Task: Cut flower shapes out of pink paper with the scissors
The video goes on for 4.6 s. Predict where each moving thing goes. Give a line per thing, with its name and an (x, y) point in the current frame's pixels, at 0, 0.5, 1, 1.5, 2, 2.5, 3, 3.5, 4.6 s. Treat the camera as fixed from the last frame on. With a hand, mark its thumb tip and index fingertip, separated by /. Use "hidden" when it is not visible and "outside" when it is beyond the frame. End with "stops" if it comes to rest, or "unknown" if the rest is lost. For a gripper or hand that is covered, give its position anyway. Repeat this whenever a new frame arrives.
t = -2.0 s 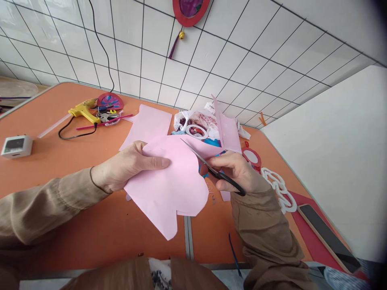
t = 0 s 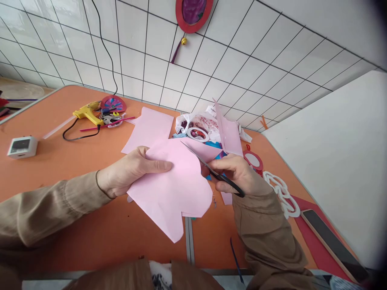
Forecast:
right hand: (216, 188)/(207, 182) (215, 188)/(209, 183) (216, 189)/(209, 183) (209, 186)/(209, 183) (205, 185)/(209, 182) (208, 187)/(210, 183) (227, 202)/(208, 185) (222, 197)/(212, 185) (216, 190)/(211, 185)

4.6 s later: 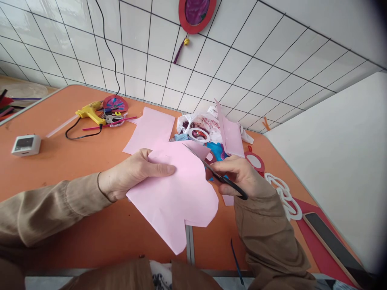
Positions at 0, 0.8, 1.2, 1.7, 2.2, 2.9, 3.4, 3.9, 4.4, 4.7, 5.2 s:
pink flower-shaped paper: (175, 188) (165, 192) (161, 193) (163, 193) (157, 195) (154, 193) (153, 192) (152, 159) (160, 152) (162, 157) (162, 157)
black-handled scissors: (217, 176) (220, 179) (220, 182) (221, 181) (221, 184) (219, 186) (219, 187) (210, 167) (180, 178) (182, 183) (182, 184)
left hand: (180, 170)/(180, 171) (178, 173)/(177, 176) (177, 177)/(179, 177) (175, 177)/(180, 176) (171, 180)/(174, 181) (168, 180)/(168, 186) (169, 174)/(173, 167) (158, 145)/(159, 142) (164, 139)/(158, 139) (167, 143)/(161, 145) (167, 145)/(162, 145)
right hand: (218, 190)/(212, 185) (219, 200)/(214, 189) (218, 202)/(210, 189) (221, 203)/(210, 188) (218, 204)/(210, 192) (218, 205)/(209, 193) (221, 210)/(211, 195) (203, 182)/(197, 168) (187, 179)/(185, 175) (185, 180)/(183, 176) (184, 178)/(181, 173)

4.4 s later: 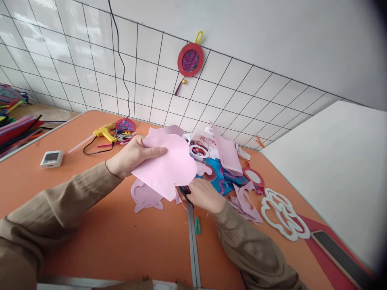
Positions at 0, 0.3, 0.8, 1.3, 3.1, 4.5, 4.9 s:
pink flower-shaped paper: (167, 163) (169, 166) (169, 166) (171, 176) (176, 185) (185, 169) (180, 173)
black-handled scissors: (184, 191) (185, 196) (185, 197) (188, 205) stops
left hand: (170, 152)/(165, 152) (173, 155)/(168, 157) (173, 157)/(169, 157) (177, 166)/(174, 167) unknown
right hand: (190, 193)/(188, 189) (188, 194)/(186, 190) (188, 192)/(184, 187) (187, 180)/(188, 187) (186, 180)/(201, 191) (193, 168)/(203, 181) (188, 171)/(198, 185)

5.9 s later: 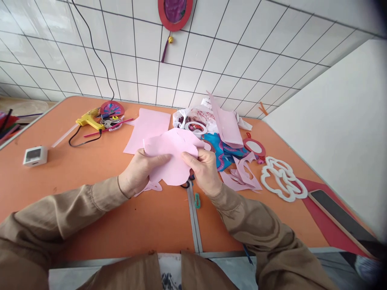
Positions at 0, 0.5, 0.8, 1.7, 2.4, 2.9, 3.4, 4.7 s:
left hand: (177, 155)/(174, 149) (176, 152)/(174, 149) (174, 152)/(172, 148) (169, 146)/(172, 151) (172, 150)/(172, 148) (173, 151)/(173, 149) (169, 146)/(170, 147) (172, 151)/(172, 149)
right hand: (181, 153)/(193, 168) (180, 154)/(189, 167) (179, 153)/(187, 168) (181, 154)/(189, 168) (181, 154)/(189, 167) (180, 155)/(186, 167) stops

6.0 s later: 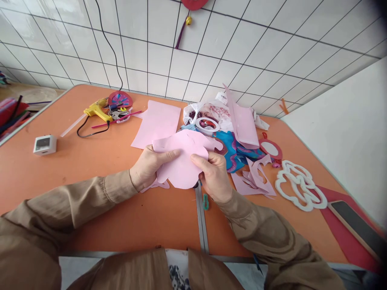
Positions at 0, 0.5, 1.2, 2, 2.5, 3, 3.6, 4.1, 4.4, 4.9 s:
pink flower-shaped paper: (181, 157) (181, 158) (173, 138) (160, 117) (166, 128) (176, 146) stops
black-handled scissors: (196, 184) (196, 184) (191, 173) (229, 165) (234, 156) (223, 154) stops
left hand: (185, 150)/(183, 146) (184, 150)/(181, 145) (173, 131)/(170, 126) (156, 109)/(154, 101) (166, 118)/(163, 114) (179, 134)/(178, 126) (180, 135)/(178, 130) stops
right hand: (190, 155)/(197, 169) (188, 155)/(196, 169) (195, 174)/(188, 167) (233, 179)/(208, 162) (273, 181)/(222, 164) (240, 170)/(211, 166) (235, 171)/(212, 164) (229, 171)/(211, 163) (226, 171)/(211, 162) (226, 170)/(213, 165)

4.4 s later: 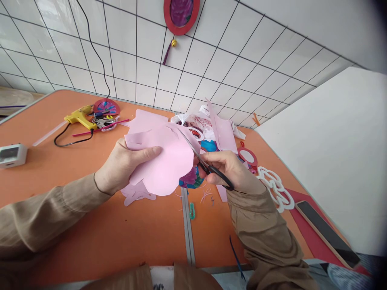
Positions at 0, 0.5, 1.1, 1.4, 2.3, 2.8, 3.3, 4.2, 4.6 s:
pink flower-shaped paper: (163, 158) (163, 158) (163, 159) (163, 160) (163, 161) (163, 164) (162, 165) (161, 167) (162, 170)
black-handled scissors: (204, 164) (204, 163) (205, 164) (205, 164) (208, 166) (211, 168) (211, 170) (211, 174) (210, 175)
left hand: (165, 147)/(163, 142) (166, 147)/(163, 142) (166, 147)/(164, 142) (166, 148)/(164, 143) (168, 150)/(167, 141) (168, 152)/(169, 142) (168, 152)/(170, 143) (169, 154)/(170, 147) (168, 154)/(171, 150)
right hand: (206, 181)/(195, 172) (206, 180)/(197, 175) (206, 184)/(206, 177) (207, 182)/(204, 175) (204, 187)/(196, 173) (210, 190)/(200, 177) (210, 191)/(197, 174) (210, 193)/(203, 184) (208, 197)/(210, 186)

